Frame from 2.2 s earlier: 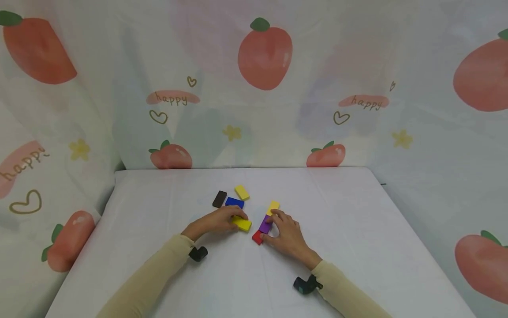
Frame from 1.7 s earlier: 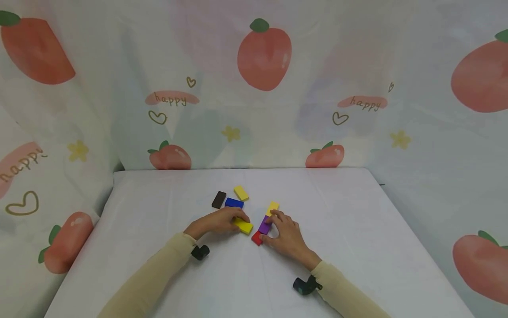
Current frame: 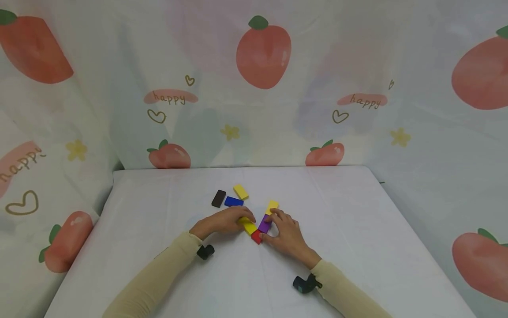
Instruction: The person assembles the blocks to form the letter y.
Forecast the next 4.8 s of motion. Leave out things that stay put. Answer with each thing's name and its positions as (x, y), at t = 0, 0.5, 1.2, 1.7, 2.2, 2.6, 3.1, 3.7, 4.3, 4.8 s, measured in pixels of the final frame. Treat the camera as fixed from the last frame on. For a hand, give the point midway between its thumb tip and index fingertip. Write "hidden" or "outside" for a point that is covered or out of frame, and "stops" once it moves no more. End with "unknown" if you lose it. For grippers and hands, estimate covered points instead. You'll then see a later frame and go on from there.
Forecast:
left hand: (259, 225) (254, 218) (243, 210) (240, 207) (237, 203) (239, 199) (244, 201) (245, 203) (243, 204) (241, 208)

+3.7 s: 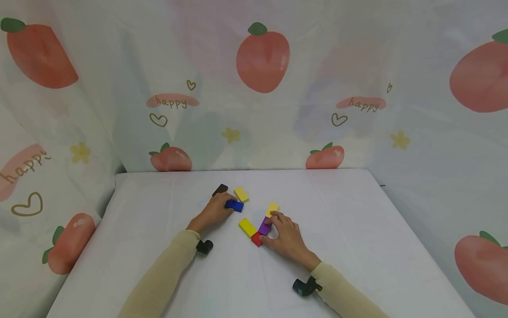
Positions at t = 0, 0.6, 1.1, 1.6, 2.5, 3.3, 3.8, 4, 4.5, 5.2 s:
left hand: (245, 205) (243, 206) (242, 210) (243, 213) (245, 215) (246, 216) (249, 218) (250, 219) (250, 219) (245, 202)

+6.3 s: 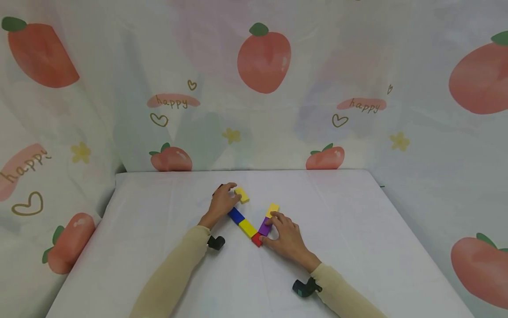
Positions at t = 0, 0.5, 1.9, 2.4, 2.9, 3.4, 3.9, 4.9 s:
pale yellow block: (242, 194) (242, 195) (241, 198) (240, 199) (240, 197) (239, 200) (238, 205) (237, 214)
left hand: (248, 190) (251, 192) (251, 197) (250, 200) (250, 197) (250, 200) (249, 205) (248, 214)

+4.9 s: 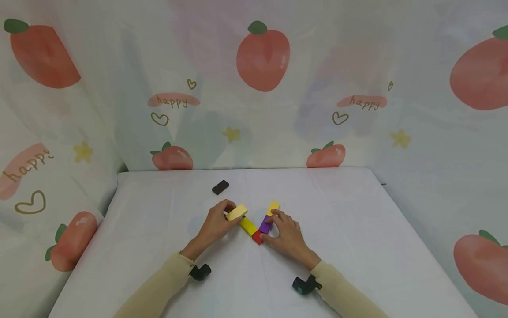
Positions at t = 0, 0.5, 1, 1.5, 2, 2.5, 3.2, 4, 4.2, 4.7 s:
pale yellow block: (237, 212) (237, 221) (238, 229) (242, 239) (245, 243) (248, 245) stops
left hand: (249, 212) (249, 220) (250, 229) (254, 240) (256, 245) (259, 248) (261, 247) (255, 236) (250, 229) (241, 212)

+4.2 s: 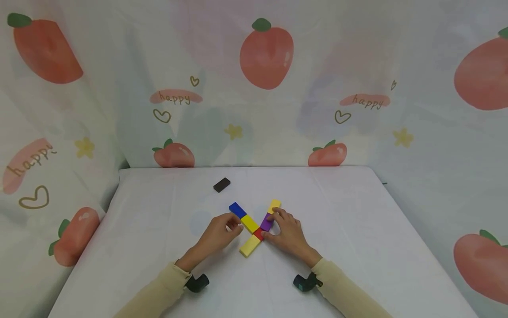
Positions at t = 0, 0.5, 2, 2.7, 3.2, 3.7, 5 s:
left hand: (252, 226) (243, 210) (228, 187) stops

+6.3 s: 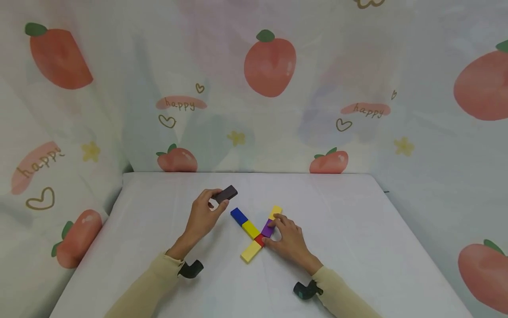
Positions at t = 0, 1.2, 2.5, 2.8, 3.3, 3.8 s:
dark brown block: (225, 194) (225, 211) (230, 226) (230, 229) (229, 235) (230, 241)
left hand: (234, 196) (235, 214) (242, 228) (242, 230) (241, 237) (240, 243)

